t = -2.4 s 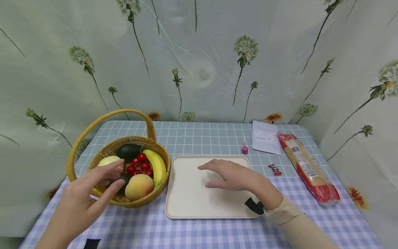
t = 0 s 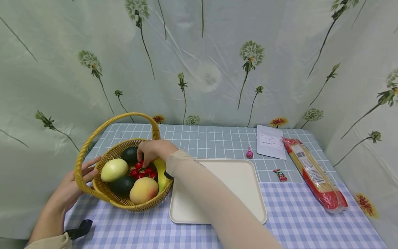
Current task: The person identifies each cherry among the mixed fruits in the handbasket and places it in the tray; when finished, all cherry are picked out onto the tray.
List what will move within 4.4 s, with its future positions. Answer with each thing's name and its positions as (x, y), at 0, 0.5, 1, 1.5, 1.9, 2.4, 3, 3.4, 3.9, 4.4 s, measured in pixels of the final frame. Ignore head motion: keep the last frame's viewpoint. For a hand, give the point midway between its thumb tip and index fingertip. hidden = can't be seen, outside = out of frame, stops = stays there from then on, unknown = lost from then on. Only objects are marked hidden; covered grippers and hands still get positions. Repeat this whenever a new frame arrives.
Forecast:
red cherry: hidden hidden (145, 160) (163, 149) (183, 156) (183, 164) (183, 170) stops
right hand: (138, 166) (141, 167) (140, 162) (158, 152) (180, 158) (180, 167) (181, 172) (181, 174) (181, 173) (179, 160)

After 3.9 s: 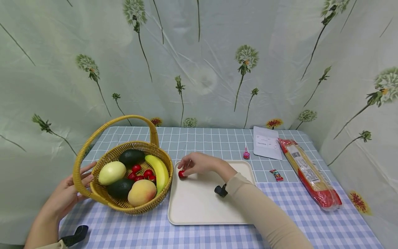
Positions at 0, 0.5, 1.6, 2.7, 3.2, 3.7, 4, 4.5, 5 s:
right hand: (179, 174) (177, 161) (143, 170) (141, 177) (143, 178) (140, 177) (138, 173) (139, 178) (142, 178)

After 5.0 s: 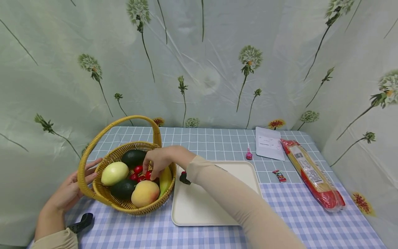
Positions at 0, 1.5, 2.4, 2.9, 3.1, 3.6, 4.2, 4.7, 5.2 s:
red cherry: (149, 175) (193, 163) (198, 171) (197, 172) stops
right hand: (145, 179) (188, 168) (193, 176) (193, 178) (193, 178) (194, 177) (195, 176) (195, 177) (194, 174)

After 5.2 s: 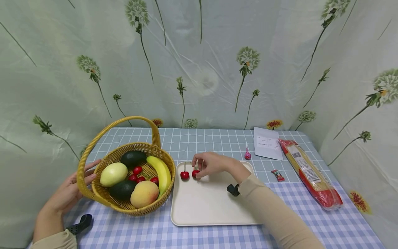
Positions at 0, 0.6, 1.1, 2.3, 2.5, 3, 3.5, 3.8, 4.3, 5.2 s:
red cherry: (137, 170) (137, 170) (137, 170) (139, 172) (140, 173) (144, 175) hidden hidden hidden (167, 161)
right hand: (193, 174) (163, 160) (136, 167) (131, 175) (136, 175) (143, 178) (144, 181) (144, 180) (145, 179) (163, 167)

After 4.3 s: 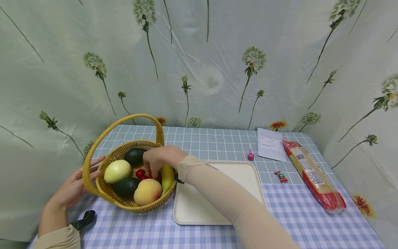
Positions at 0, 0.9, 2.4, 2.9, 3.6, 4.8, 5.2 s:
red cherry: hidden (171, 160) (211, 166) (211, 171) stops
right hand: (149, 177) (167, 165) (206, 173) (205, 177) (205, 178) (196, 163) (173, 163)

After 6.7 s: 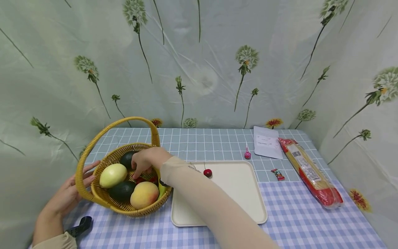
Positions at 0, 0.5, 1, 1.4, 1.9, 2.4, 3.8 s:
red cherry: (136, 177) (135, 177) (132, 177) (134, 174) (136, 171) (144, 168) (204, 162)
right hand: (130, 176) (132, 180) (128, 181) (129, 182) (132, 176) (138, 172) (200, 166)

